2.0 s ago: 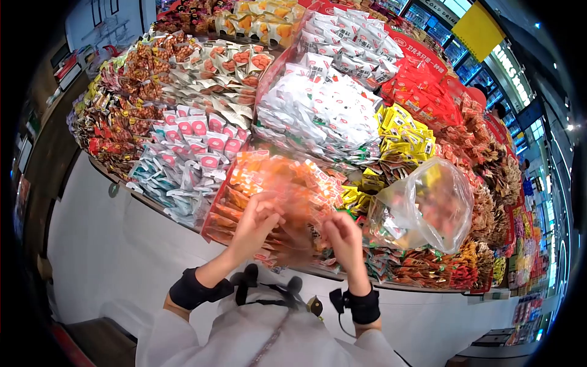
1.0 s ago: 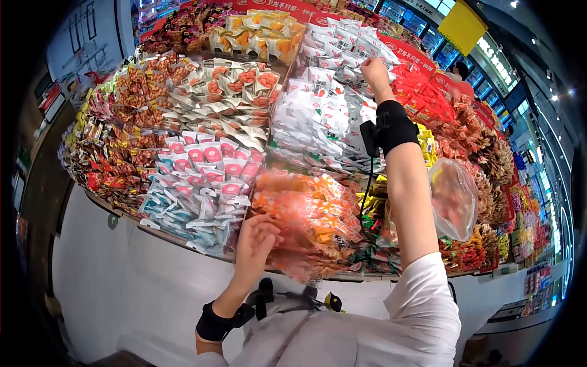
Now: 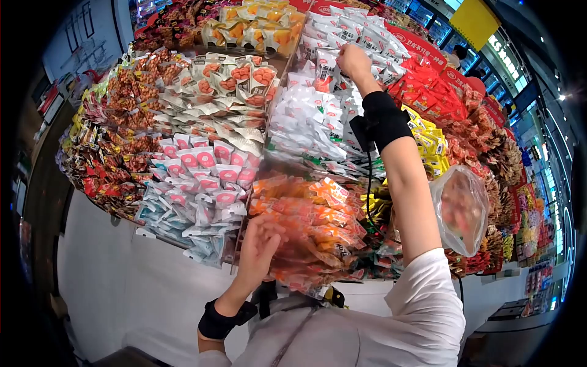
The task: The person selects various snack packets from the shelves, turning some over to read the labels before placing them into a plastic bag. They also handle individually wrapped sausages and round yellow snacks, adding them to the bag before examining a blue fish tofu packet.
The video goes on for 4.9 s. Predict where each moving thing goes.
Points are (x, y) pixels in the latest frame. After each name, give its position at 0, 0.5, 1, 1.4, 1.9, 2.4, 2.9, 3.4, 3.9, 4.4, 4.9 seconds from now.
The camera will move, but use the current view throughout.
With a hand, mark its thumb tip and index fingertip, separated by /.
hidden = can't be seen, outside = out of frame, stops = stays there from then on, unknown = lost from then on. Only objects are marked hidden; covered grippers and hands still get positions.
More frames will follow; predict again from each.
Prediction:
white spicy gluten snack packet: (326, 70) (340, 45) (351, 211) (359, 226) (352, 224) (365, 242) (364, 228) (353, 221) (357, 224) (358, 233) (366, 250)
left hand: (278, 237)/(273, 216) (293, 238)/(289, 215) (337, 256)/(339, 234) (352, 265)/(351, 245) (349, 266)/(348, 246) (347, 267)/(357, 258) (346, 269)/(344, 246) (337, 268)/(339, 244) (337, 270)/(340, 245) (347, 273)/(349, 249) (370, 279)/(373, 262)
right hand: (341, 56)/(342, 54) (399, 22)/(394, 25) (402, 193)/(392, 186) (388, 225)/(361, 210) (388, 210)/(353, 196) (401, 254)/(360, 222) (384, 242)/(368, 216) (375, 247)/(363, 226) (378, 252)/(366, 230) (385, 268)/(380, 246) (430, 287)/(441, 268)

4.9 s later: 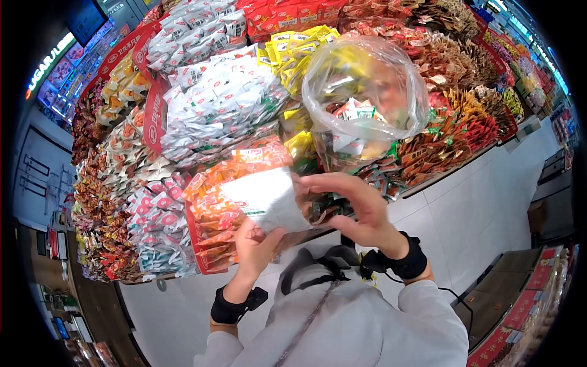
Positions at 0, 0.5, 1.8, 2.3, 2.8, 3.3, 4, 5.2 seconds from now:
white spicy gluten snack packet: (268, 200) (354, 31) (392, 107) (370, 109) (370, 109) (370, 109) (370, 109) hidden
left hand: (282, 228)/(273, 210) (364, 69)/(351, 51) (379, 130)/(381, 121) (359, 128)/(359, 117) (354, 142)/(357, 126) (321, 81)/(306, 78) (298, 58)/(289, 66) (225, 223)/(217, 210)
right hand: (328, 216)/(321, 184) (440, 117)/(423, 101) (439, 100)/(438, 91) (444, 96)/(438, 86) (434, 48)/(423, 34) (389, 49)/(395, 48) (422, 127)/(421, 115) (343, 208)/(334, 197)

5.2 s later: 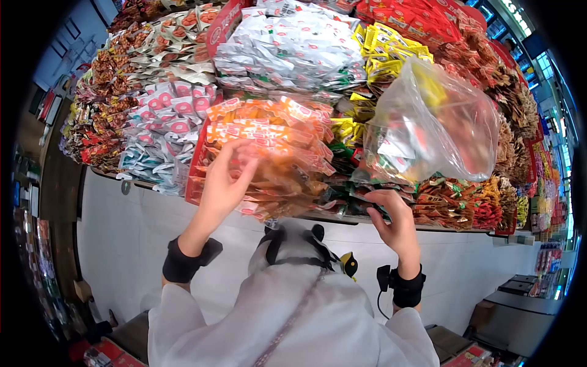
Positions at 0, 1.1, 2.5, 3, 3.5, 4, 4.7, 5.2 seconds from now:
clear plastic bag of snacks: (431, 124) (431, 124) (431, 124) (431, 124) (431, 124) (431, 124) (417, 146) (409, 147)
left hand: (252, 162)/(250, 144) (257, 247)/(255, 231) (204, 225)/(209, 216) (214, 226)/(220, 218) (259, 238)/(269, 218) (435, 105)/(445, 76) (395, 102)/(390, 84) (387, 96)/(392, 96)
right hand: (372, 210)/(373, 197) (322, 266)/(320, 257) (287, 221)/(286, 215) (288, 230)/(288, 225) (403, 226)/(399, 215) (503, 191)/(492, 178) (453, 186)/(451, 181) (458, 159)/(451, 150)

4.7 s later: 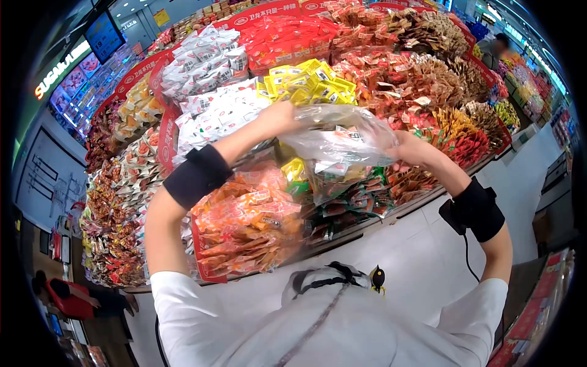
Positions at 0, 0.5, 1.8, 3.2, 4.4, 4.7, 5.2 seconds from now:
white spicy gluten snack packet: (349, 138) hidden (321, 140) hidden hidden hidden (345, 215)
clear plastic bag of snacks: (341, 147) (335, 152) (334, 148) (284, 244) (337, 248) (358, 245) (360, 229)
left hand: (300, 128)/(291, 117) (290, 129)/(295, 126) (273, 109)/(262, 126) (237, 217)/(231, 232) (295, 240)/(281, 244) (318, 238)/(301, 242) (312, 216)/(301, 231)
right hand: (383, 156)/(384, 152) (372, 132)/(366, 129) (382, 105)/(378, 103) (330, 231)/(340, 237) (389, 237)/(397, 246) (412, 234)/(418, 244) (415, 201)/(413, 203)

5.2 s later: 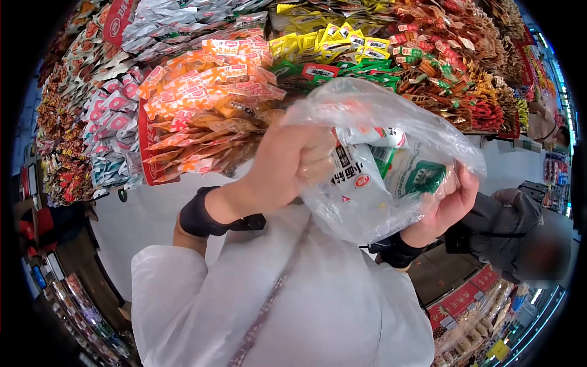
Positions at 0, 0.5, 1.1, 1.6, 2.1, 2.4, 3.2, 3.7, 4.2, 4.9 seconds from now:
white spicy gluten snack packet: (371, 137) (373, 109) (367, 56) (450, 47) (517, 104) (527, 123) (534, 133) (541, 149) (542, 156) (534, 149)
clear plastic bag of snacks: (381, 161) (379, 132) (383, 85) (458, 73) (517, 123) (526, 139) (535, 146) (540, 159) (541, 164) (534, 159)
left hand: (322, 124)/(296, 146) (305, 85)/(294, 116) (301, 32)/(272, 73) (382, 5)/(408, 17) (488, 86)/(495, 114) (519, 113)/(513, 132) (534, 125)/(528, 134) (540, 143)/(538, 152) (541, 147)/(539, 153) (536, 141)/(535, 144)
right hand: (461, 158)/(460, 161) (454, 130)/(448, 126) (500, 104)/(485, 73) (498, 76)/(492, 67) (530, 118)/(527, 110) (538, 143)/(535, 126) (544, 158)/(544, 150) (546, 163)/(545, 167) (545, 173)/(545, 173) (537, 166)/(536, 169)

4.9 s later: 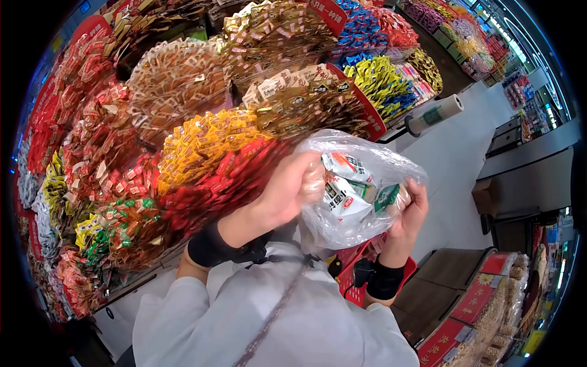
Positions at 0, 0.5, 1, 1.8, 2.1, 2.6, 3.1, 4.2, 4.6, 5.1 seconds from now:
white spicy gluten snack packet: (345, 166) (396, 135) (448, 150) (486, 154) (487, 138) (482, 107) (477, 93) (476, 68) (471, 54) (460, 39)
clear plastic bag of snacks: (358, 190) (400, 152) (452, 166) (488, 161) (489, 144) (484, 112) (481, 98) (480, 72) (475, 58) (464, 43)
left hand: (316, 153)/(302, 172) (368, 121)/(358, 132) (440, 136)/(432, 144) (481, 141)/(480, 146) (482, 126)/(481, 130) (472, 100)/(472, 102) (471, 87)/(472, 92) (472, 66)/(474, 71) (470, 51)/(472, 55) (460, 40)/(463, 42)
right hand: (411, 181)/(410, 189) (440, 159)/(439, 165) (474, 177)/(474, 182) (500, 170)/(501, 176) (501, 154)/(503, 160) (496, 119)/(498, 125) (489, 100)/(491, 104) (486, 72)/(485, 72) (482, 57)/(482, 56) (466, 39)/(466, 37)

